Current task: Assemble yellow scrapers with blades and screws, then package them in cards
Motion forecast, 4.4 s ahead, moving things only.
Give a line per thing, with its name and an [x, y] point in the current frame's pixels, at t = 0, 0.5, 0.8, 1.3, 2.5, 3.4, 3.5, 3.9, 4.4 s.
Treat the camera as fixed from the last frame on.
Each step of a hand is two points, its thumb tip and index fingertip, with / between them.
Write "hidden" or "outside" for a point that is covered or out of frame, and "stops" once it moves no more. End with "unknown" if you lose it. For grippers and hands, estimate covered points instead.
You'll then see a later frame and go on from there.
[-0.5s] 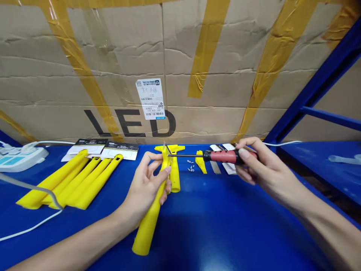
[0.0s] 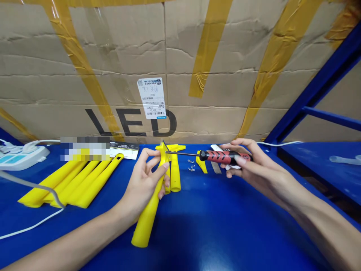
yellow scraper with fitted blade: [154, 197] [157, 201] [157, 204] [154, 198] [155, 201] [154, 198] [154, 198] [148, 186] [143, 182]
red and black screwdriver: [215, 157] [218, 158] [220, 159] [215, 158] [218, 159] [218, 161] [219, 159] [217, 161] [197, 177]
left hand: [177, 163]/[162, 159] [177, 164]/[162, 160] [178, 165]/[163, 161] [176, 163]/[162, 159] [178, 163]/[163, 158] [178, 162]/[163, 158] [179, 163]/[163, 157] [174, 154]/[162, 140] [165, 150]/[150, 127]
right hand: [236, 154]/[232, 147] [239, 148]/[239, 153] [241, 146]/[240, 155] [234, 156]/[231, 150] [243, 146]/[240, 153] [226, 166]/[223, 157] [231, 157]/[225, 153] [224, 152]/[223, 160] [195, 184]/[191, 182]

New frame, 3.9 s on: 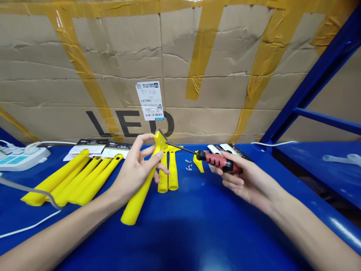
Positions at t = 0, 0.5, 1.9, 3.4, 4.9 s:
yellow scraper with fitted blade: [146, 183] [139, 179] [181, 166] [191, 147] [162, 161]
red and black screwdriver: [211, 159] [194, 175] [191, 187] stops
black and white packaging card: [217, 151] [217, 151] [233, 144] [203, 169] [185, 122]
left hand: [170, 152]/[159, 140] [162, 150]/[148, 128] [187, 145]/[186, 143] [172, 136]/[167, 127] [146, 107]/[162, 114]
right hand: [219, 151]/[217, 158] [191, 182]/[187, 180] [228, 149]/[232, 154] [199, 164]/[198, 156] [182, 122]/[181, 114]

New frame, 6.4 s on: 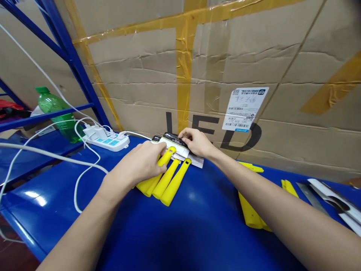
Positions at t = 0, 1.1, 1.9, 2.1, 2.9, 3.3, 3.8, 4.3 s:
yellow scraper handle: [248, 206] [248, 206] [231, 192] [247, 185] [255, 173] [250, 176] [253, 180] [254, 179]
flat metal blade: [312, 198] [312, 198] [312, 198] [318, 204] [308, 175] [302, 165] [281, 177] [281, 188]
left hand: [164, 164]/[164, 154] [265, 182]/[256, 182] [244, 178]/[242, 167] [259, 174]/[262, 158] [261, 182]/[270, 166] [254, 183]/[267, 170] [258, 188]/[273, 177] [263, 189]/[276, 179]
right hand: [185, 140]/[179, 139] [305, 183]/[297, 180] [344, 210]/[338, 206] [353, 225]/[346, 218] [340, 197]/[340, 190] [318, 186]/[335, 188] [300, 188]/[308, 184] [299, 188]/[283, 178]

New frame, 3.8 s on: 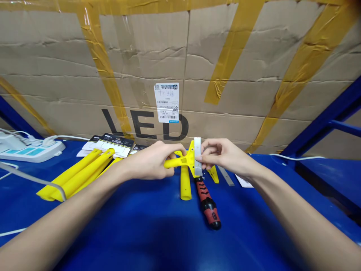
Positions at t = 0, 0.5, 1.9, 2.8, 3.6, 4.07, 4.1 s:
flat metal blade: [197, 157] [198, 165] [195, 165] [197, 167] stops
yellow plastic clamp plate: [214, 173] [214, 173] [213, 168] [219, 166] [212, 149] [201, 157] [200, 157]
left hand: [172, 169]/[185, 157] [173, 168]/[186, 158] [179, 170]/[183, 160] [182, 173]/[186, 163] [181, 172]/[185, 162] [180, 168]/[185, 157] [180, 168]/[186, 157]
right hand: [194, 161]/[201, 157] [192, 161]/[191, 157] [211, 165]/[213, 158] [220, 166]/[215, 161] [206, 151]/[214, 149] [198, 157]/[206, 152] [197, 157]/[205, 152]

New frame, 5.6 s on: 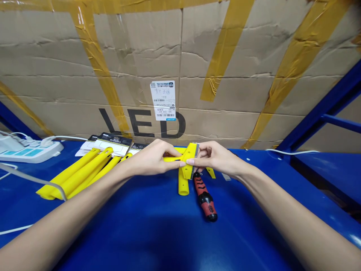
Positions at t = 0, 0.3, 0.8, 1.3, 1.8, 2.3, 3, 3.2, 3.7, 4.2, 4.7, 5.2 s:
flat metal blade: [196, 156] [190, 157] [190, 159] [191, 158] [192, 166] hidden hidden hidden [189, 159] [190, 153] [190, 154] [192, 150]
yellow plastic clamp plate: [190, 160] [185, 157] [184, 159] [185, 158] [186, 163] [184, 158] [183, 159] [183, 158] [183, 158] [184, 154] [185, 155] [186, 151]
small silver screw: hidden hidden [198, 164] [200, 151] [187, 151] hidden hidden hidden [184, 150] [184, 146] [185, 146] [185, 142]
left hand: [186, 165]/[180, 167] [184, 162]/[175, 169] [184, 163]/[171, 170] [182, 162]/[171, 168] [186, 165]/[175, 171] [182, 160]/[170, 169] [182, 163]/[169, 169] [182, 159]/[167, 169] [182, 162]/[173, 168] [182, 160]/[175, 165] [182, 159]/[176, 165] [183, 156]/[178, 162]
right hand: [186, 163]/[190, 161] [202, 159]/[205, 157] [203, 163]/[202, 163] [202, 155]/[205, 154] [194, 150]/[197, 157] [186, 156]/[188, 162] [193, 154]/[188, 160] [191, 156]/[187, 161] [196, 149]/[197, 150] [186, 158]/[188, 155] [187, 159]/[191, 157] [188, 156]/[192, 153]

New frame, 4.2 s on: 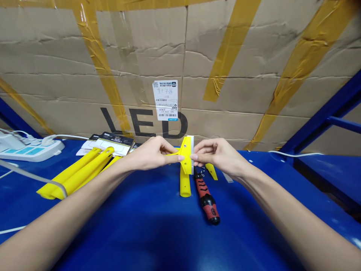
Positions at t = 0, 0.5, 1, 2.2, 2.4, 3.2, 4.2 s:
flat metal blade: [192, 154] [193, 155] [194, 152] [194, 157] [194, 158] stops
right hand: [189, 159]/[191, 157] [190, 160]/[193, 158] [190, 157]/[195, 155] [192, 150]/[196, 150] [193, 151]/[192, 148] [187, 154]/[191, 158] [189, 147]/[193, 154]

